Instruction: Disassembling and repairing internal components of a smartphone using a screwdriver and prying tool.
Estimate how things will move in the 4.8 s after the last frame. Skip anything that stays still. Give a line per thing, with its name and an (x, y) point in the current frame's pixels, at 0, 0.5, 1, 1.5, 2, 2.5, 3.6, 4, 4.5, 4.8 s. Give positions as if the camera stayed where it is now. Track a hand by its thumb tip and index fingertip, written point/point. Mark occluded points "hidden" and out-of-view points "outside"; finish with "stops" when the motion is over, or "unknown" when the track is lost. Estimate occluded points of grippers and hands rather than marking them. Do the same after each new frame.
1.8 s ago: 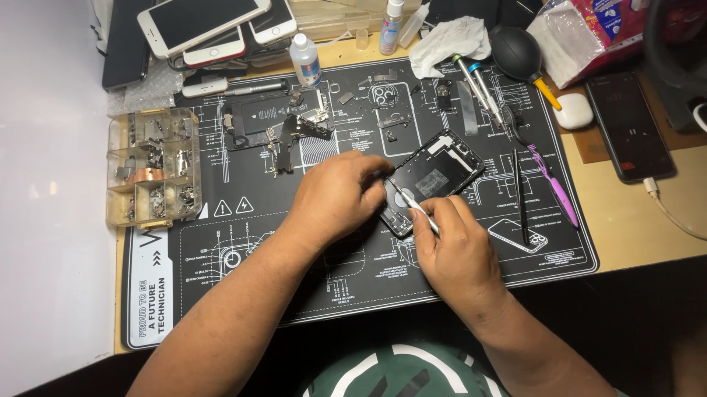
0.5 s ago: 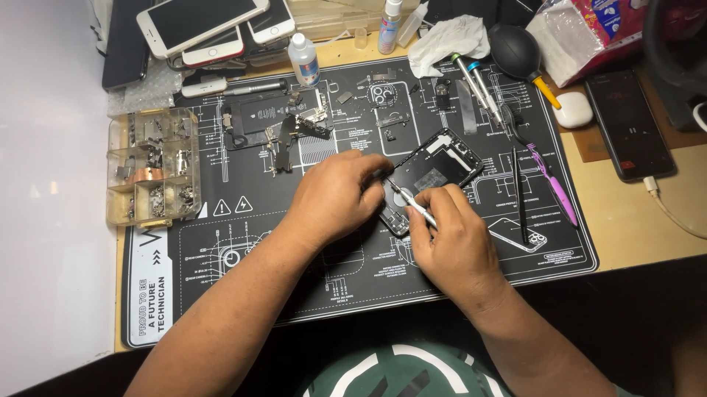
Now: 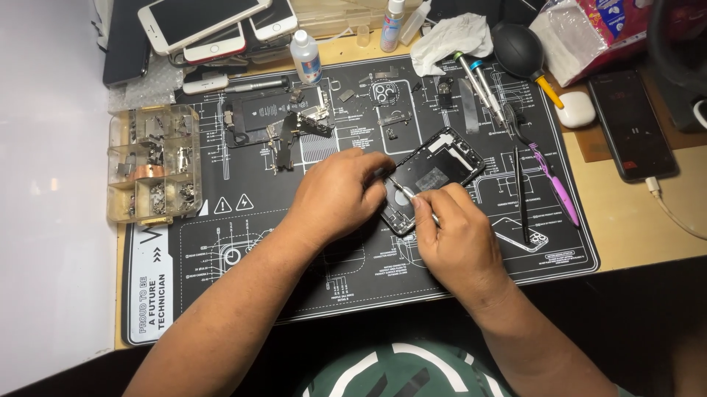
silver screwdriver with red cap: (418, 205) (419, 204) (445, 199) (483, 127) (460, 132) (458, 129) (422, 167) stops
left hand: (377, 184)/(388, 165) (377, 184)/(388, 164) (356, 175)/(369, 139) (354, 162)/(365, 148) (354, 156)/(362, 144) (355, 153)/(361, 143) (370, 154)/(372, 149) (369, 155)/(371, 146) (368, 154)/(374, 149) (368, 156)/(376, 149)
right hand: (417, 200)/(419, 202) (414, 203)/(420, 197) (438, 195)/(447, 195) (481, 128)/(483, 125) (460, 132)/(460, 126) (455, 129)/(457, 124) (419, 164)/(417, 161) stops

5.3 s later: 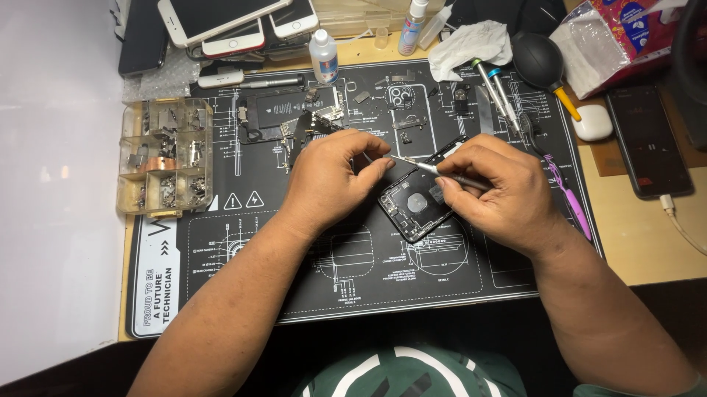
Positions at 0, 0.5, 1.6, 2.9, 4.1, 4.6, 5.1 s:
silver screwdriver with red cap: (442, 173) (429, 224) (425, 221) (424, 220) (423, 220) (452, 214) (472, 211)
left hand: (384, 158)/(387, 149) (380, 185)/(382, 184) (380, 188)/(381, 189) (380, 189)/(380, 189) (380, 189)/(381, 190) (385, 190)/(381, 191) (391, 180)/(386, 182)
right hand: (441, 174)/(439, 169) (428, 225)/(427, 223) (418, 217)/(420, 215) (422, 212)/(425, 220) (414, 216)/(423, 217) (446, 209)/(452, 212) (464, 203)/(470, 208)

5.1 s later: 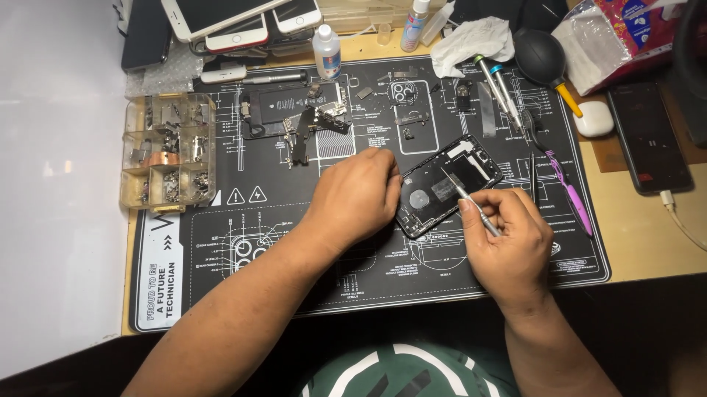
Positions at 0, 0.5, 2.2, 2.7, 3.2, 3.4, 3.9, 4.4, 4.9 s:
black opened phone housing: (444, 186) (446, 192) (443, 216) stops
silver screwdriver with red cap: (475, 206) (474, 204) (489, 192) (488, 194) (486, 194) (487, 196) (481, 51) (433, 125) (427, 125)
right hand: (468, 198)/(474, 203) (470, 201)/(476, 204) (490, 198)/(492, 194) (489, 198)/(491, 194) (488, 199)/(490, 194) (494, 201)/(492, 196) (484, 75)/(471, 51) (416, 142)/(420, 133) (416, 136)/(417, 134)

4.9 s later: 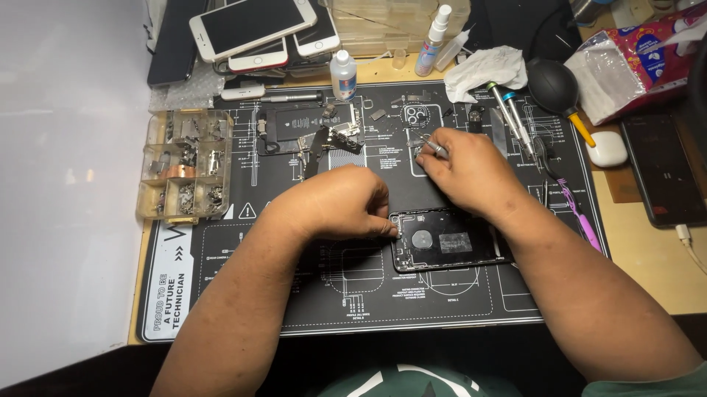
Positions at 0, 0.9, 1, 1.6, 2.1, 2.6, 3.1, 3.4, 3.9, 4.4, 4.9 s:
black opened phone housing: (451, 239) (449, 239) (449, 239) (449, 239) (445, 245) (442, 245) (444, 244) (443, 244) (443, 243) (449, 241) (445, 272)
silver screwdriver with red cap: (439, 149) (435, 178) (436, 178) (438, 182) (410, 223) (408, 219) (407, 225) (407, 225) (412, 208) (445, 195) (455, 228)
left hand: (392, 228)/(376, 224) (398, 181)/(408, 175) (397, 181)/(407, 175) (392, 201)/(403, 193) (377, 220)/(370, 221) (380, 218)/(371, 219) (382, 216)/(370, 218) (382, 216)/(370, 218) (379, 212)/(371, 216) (385, 255)/(362, 261) (386, 263)/(380, 251)
right hand: (428, 159)/(429, 156) (420, 184)/(424, 183) (420, 183)/(423, 182) (416, 193)/(423, 196) (418, 233)/(416, 232) (415, 231)/(409, 229) (416, 239)/(404, 237) (413, 240)/(401, 239) (407, 228)/(399, 217) (440, 212)/(450, 210) (460, 236)/(464, 234)

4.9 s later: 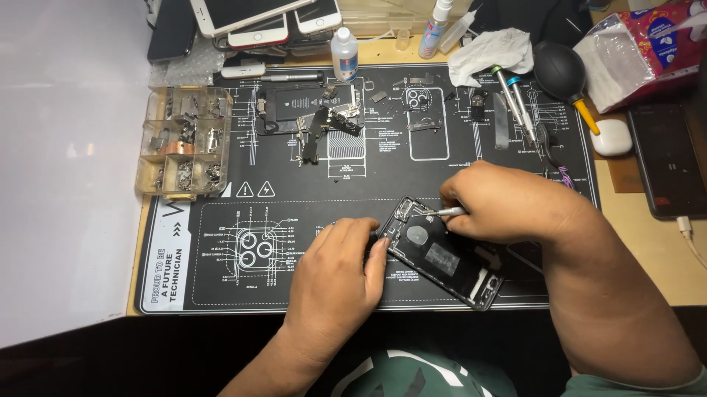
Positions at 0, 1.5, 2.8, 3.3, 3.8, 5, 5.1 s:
black opened phone housing: (440, 254) (414, 242) stops
silver screwdriver with red cap: (452, 212) (454, 149) (449, 151) (449, 153) (448, 156) (470, 145) (465, 149)
left hand: (380, 243)/(376, 231) (380, 181)/(371, 181) (382, 163)/(386, 158) (379, 164)/(382, 161) (381, 165)/(383, 162) (389, 199)/(385, 194) (388, 204)/(387, 200)
right hand: (457, 220)/(460, 219) (429, 154)/(426, 146) (419, 161)/(413, 153) (416, 163)/(409, 155) (413, 161)/(407, 156) (432, 151)/(430, 149) (428, 156)/(427, 155)

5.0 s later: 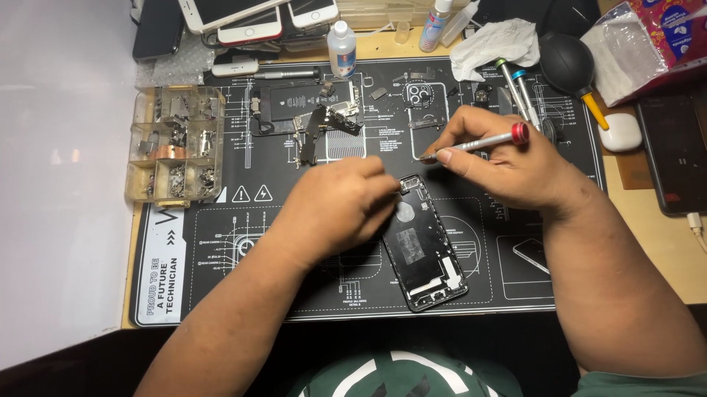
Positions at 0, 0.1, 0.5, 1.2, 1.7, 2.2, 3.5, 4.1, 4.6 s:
black opened phone housing: (420, 244) (421, 244) (424, 241) (431, 244) stops
silver screwdriver with red cap: (478, 144) (473, 148) (466, 156) (478, 151) (478, 153) (472, 155) (472, 158) stops
left hand: (393, 201)/(388, 196) (392, 206)/(391, 202) (388, 186)/(386, 185) (392, 196)/(392, 197) (403, 198)/(399, 196) (405, 194)/(407, 184) (403, 190)/(398, 195) (403, 192)/(397, 186) (404, 193)/(400, 191)
right hand: (438, 151)/(436, 148) (433, 156)/(433, 155) (430, 165)/(433, 168) (448, 167)/(447, 169) (451, 162)/(450, 166) (448, 168)/(447, 171) (448, 168)/(446, 172) (449, 172)/(446, 176) (448, 173)/(445, 178)

